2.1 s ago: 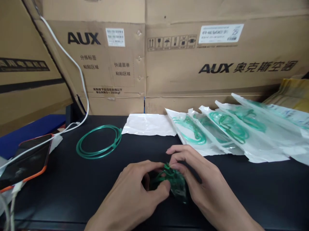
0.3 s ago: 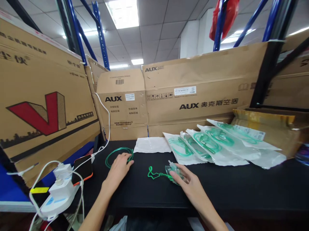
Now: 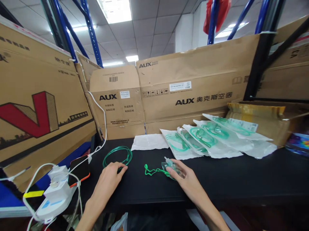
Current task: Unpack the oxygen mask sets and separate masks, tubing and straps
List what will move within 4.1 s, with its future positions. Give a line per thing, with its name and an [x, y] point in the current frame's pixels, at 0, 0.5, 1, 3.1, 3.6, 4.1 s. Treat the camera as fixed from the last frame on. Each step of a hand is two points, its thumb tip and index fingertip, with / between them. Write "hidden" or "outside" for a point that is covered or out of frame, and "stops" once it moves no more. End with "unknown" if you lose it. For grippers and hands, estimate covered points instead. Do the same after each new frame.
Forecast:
clear green oxygen mask with strap: [171, 169] [171, 169] [192, 160] [161, 173] [159, 178] [157, 177]
coiled green tubing: [117, 158] [118, 161] [139, 176] [141, 176] [140, 176] [140, 172]
left hand: [125, 165]/[126, 165] [125, 164]/[127, 164] [127, 181]/[133, 185] unknown
right hand: [167, 166]/[167, 161] [167, 167]/[166, 161] [188, 155]/[189, 150] [158, 170]/[160, 173] [155, 175]/[157, 178] [155, 176]/[155, 173]

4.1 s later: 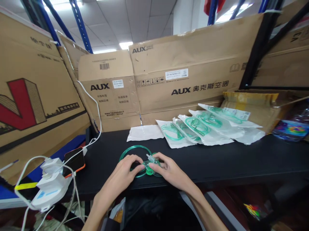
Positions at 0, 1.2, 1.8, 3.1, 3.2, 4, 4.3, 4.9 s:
clear green oxygen mask with strap: [152, 165] [158, 168] [158, 166] [159, 166] [160, 167] [159, 164] [153, 152] [148, 150]
left hand: [144, 165]/[144, 166] [147, 163]/[150, 162] [146, 160]/[150, 163] [148, 159]/[152, 161] [147, 159]/[152, 161] [147, 161]/[150, 166] [148, 162]/[150, 161] [128, 156]/[130, 151]
right hand: [150, 164]/[150, 161] [152, 170]/[151, 168] [155, 164]/[154, 166] [156, 162]/[157, 171] [156, 162]/[157, 171] [154, 167]/[153, 160] [156, 157]/[151, 145] [158, 170]/[153, 176]

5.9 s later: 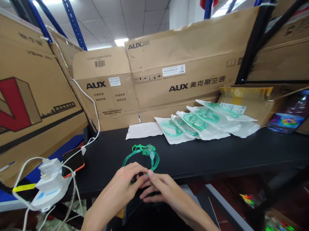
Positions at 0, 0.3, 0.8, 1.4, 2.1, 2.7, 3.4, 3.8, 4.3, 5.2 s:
clear green oxygen mask with strap: [149, 150] [144, 151] [142, 152] [146, 145] [153, 149] [159, 144] [162, 147] [167, 147] [177, 144] [178, 142]
coiled green tubing: [141, 164] [143, 168] [147, 170] [151, 160] [154, 169] [155, 164] [162, 167] [171, 167] [177, 167] [180, 166]
white and clear packaging pouch: [143, 130] [143, 130] [143, 130] [143, 130] [143, 130] [143, 130] [143, 130] [143, 130] [143, 130] [138, 146]
left hand: [147, 174]/[151, 179] [154, 181]/[161, 182] [130, 161]/[131, 160] [139, 160]/[134, 153] [146, 160]/[143, 153] [146, 154]/[141, 148] [152, 156]/[149, 146] [159, 165]/[163, 152] [158, 144]/[158, 141] [147, 158]/[146, 151]
right hand: [148, 169]/[138, 183] [158, 159]/[153, 169] [158, 161]/[156, 162] [162, 158]/[162, 160] [160, 160]/[158, 170] [164, 156]/[159, 158] [162, 157]/[158, 152] [163, 156]/[160, 150] [170, 152]/[169, 149] [173, 151]/[172, 148]

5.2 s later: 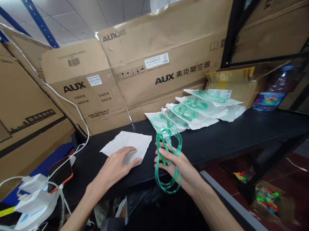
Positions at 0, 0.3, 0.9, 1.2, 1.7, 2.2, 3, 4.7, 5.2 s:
clear green oxygen mask with strap: [166, 137] [153, 115] [159, 142] [150, 157] [148, 169] [147, 165] [148, 163] [143, 153] [143, 151]
coiled green tubing: [168, 162] [158, 136] [178, 171] [167, 186] [164, 193] [166, 190] [160, 183] [144, 164] [141, 158]
white and clear packaging pouch: [127, 146] [125, 145] [127, 144] [129, 150] [126, 161] [132, 163] [140, 165] [148, 174] [145, 163]
left hand: [138, 157]/[137, 150] [138, 158]/[140, 151] [135, 155]/[139, 152] [139, 150]/[140, 156] [143, 157]/[150, 151] [157, 171]/[166, 162] [161, 172]/[169, 163] [144, 201]/[155, 187] unknown
right hand: [160, 148]/[160, 144] [147, 129]/[149, 123] [161, 160]/[160, 154] [153, 180]/[152, 173] [148, 190]/[153, 180] [148, 183]/[146, 180] [163, 168]/[157, 163] [182, 204]/[167, 175] [167, 163]/[148, 151]

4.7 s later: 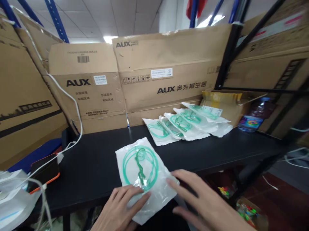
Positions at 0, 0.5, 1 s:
clear green oxygen mask with strap: [141, 157] [142, 156] [181, 113]
coiled green tubing: [141, 169] [140, 162] [183, 116]
white and clear packaging pouch: [145, 178] [144, 168] [185, 120]
right hand: [174, 211]/[164, 181] [164, 169]/[147, 156] [182, 123]/[181, 116]

